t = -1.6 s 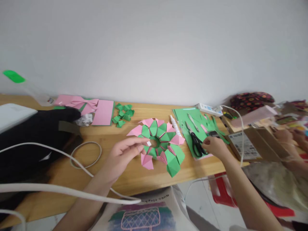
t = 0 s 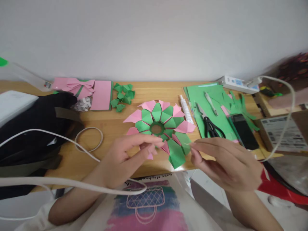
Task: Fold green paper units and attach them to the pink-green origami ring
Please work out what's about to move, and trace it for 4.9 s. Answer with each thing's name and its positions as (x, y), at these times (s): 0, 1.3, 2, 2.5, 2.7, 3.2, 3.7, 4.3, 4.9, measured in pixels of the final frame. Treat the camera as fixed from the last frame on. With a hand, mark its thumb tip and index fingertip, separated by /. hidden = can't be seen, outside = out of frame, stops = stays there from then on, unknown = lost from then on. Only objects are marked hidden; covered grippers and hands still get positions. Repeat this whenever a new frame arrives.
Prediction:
left hand: (154, 147)/(163, 144) (170, 142)/(173, 143) (171, 143)/(174, 142) (172, 143)/(175, 143) (172, 143)/(175, 143) (171, 143)/(175, 144) (171, 144)/(175, 146) stops
right hand: (190, 148)/(188, 152) (182, 144)/(180, 146) (180, 144)/(180, 146) (180, 143)/(179, 146) (180, 143)/(178, 146) (180, 143)/(178, 148) (184, 144)/(178, 147) (189, 147)/(185, 153) (188, 151)/(184, 150)

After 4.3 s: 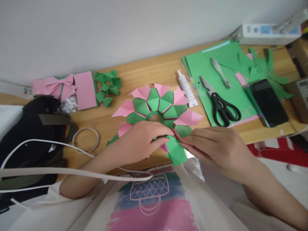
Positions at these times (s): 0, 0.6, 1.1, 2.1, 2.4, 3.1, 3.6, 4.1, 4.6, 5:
left hand: (167, 136)/(175, 137) (166, 136)/(173, 139) (158, 146)/(161, 142) (164, 147)/(160, 144) (164, 148)/(161, 145) (163, 147)/(160, 144) stops
right hand: (190, 139)/(186, 145) (187, 144)/(183, 142) (175, 145)/(169, 141) (174, 147)/(177, 151) (172, 147)/(176, 153) (171, 146)/(172, 150) (173, 145)/(174, 150) (171, 144)/(175, 149) stops

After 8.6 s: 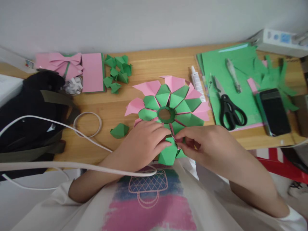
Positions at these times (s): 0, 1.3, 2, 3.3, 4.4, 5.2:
pink-green origami ring: (166, 116) (166, 116) (167, 117) (160, 127) stops
left hand: (170, 141)/(171, 138) (171, 141)/(170, 137) (175, 136)/(168, 138) (166, 140)/(170, 139) (167, 143)/(170, 141) (168, 144)/(170, 143)
right hand: (180, 140)/(177, 144) (179, 140)/(181, 142) (182, 135)/(178, 138) (180, 138)/(184, 147) (182, 143)/(183, 150) (179, 142)/(185, 147)

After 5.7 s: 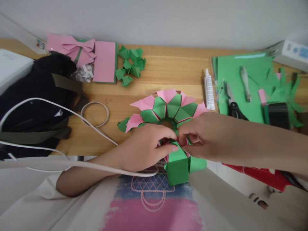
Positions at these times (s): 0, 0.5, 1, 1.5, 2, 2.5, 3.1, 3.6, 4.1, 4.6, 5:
right hand: (190, 148)/(196, 152) (192, 148)/(197, 155) (192, 148)/(201, 156) (193, 149)/(195, 154) (193, 150)/(195, 155) (192, 148)/(190, 153) (194, 150)/(193, 156) (192, 149)/(192, 155) (191, 145)/(188, 152) (202, 154)/(198, 155) (198, 148)/(196, 152)

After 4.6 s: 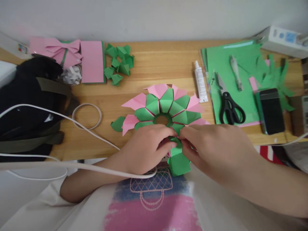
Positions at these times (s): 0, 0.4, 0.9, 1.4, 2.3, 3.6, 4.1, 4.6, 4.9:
pink-green origami ring: (163, 121) (164, 121) (164, 120) (165, 120) (165, 122) (177, 135) (173, 131) (174, 129) (173, 128)
small white tape piece: hidden hidden hidden hidden hidden (181, 168) (176, 144) (182, 140) (182, 137)
left hand: (172, 141)/(176, 142) (174, 141)/(178, 140) (173, 141)/(177, 141) (176, 140)/(180, 138) (175, 141)/(183, 138) (183, 166)/(178, 173) (175, 145)/(176, 146) (182, 139)/(181, 146) (181, 136)/(178, 143)
right hand: (197, 146)/(193, 147) (192, 140)/(191, 145) (195, 138)/(196, 148) (190, 139)/(197, 154) (206, 140)/(207, 143) (203, 171)/(199, 172) (188, 152)/(187, 142) (193, 147)/(191, 142) (194, 144)/(188, 141)

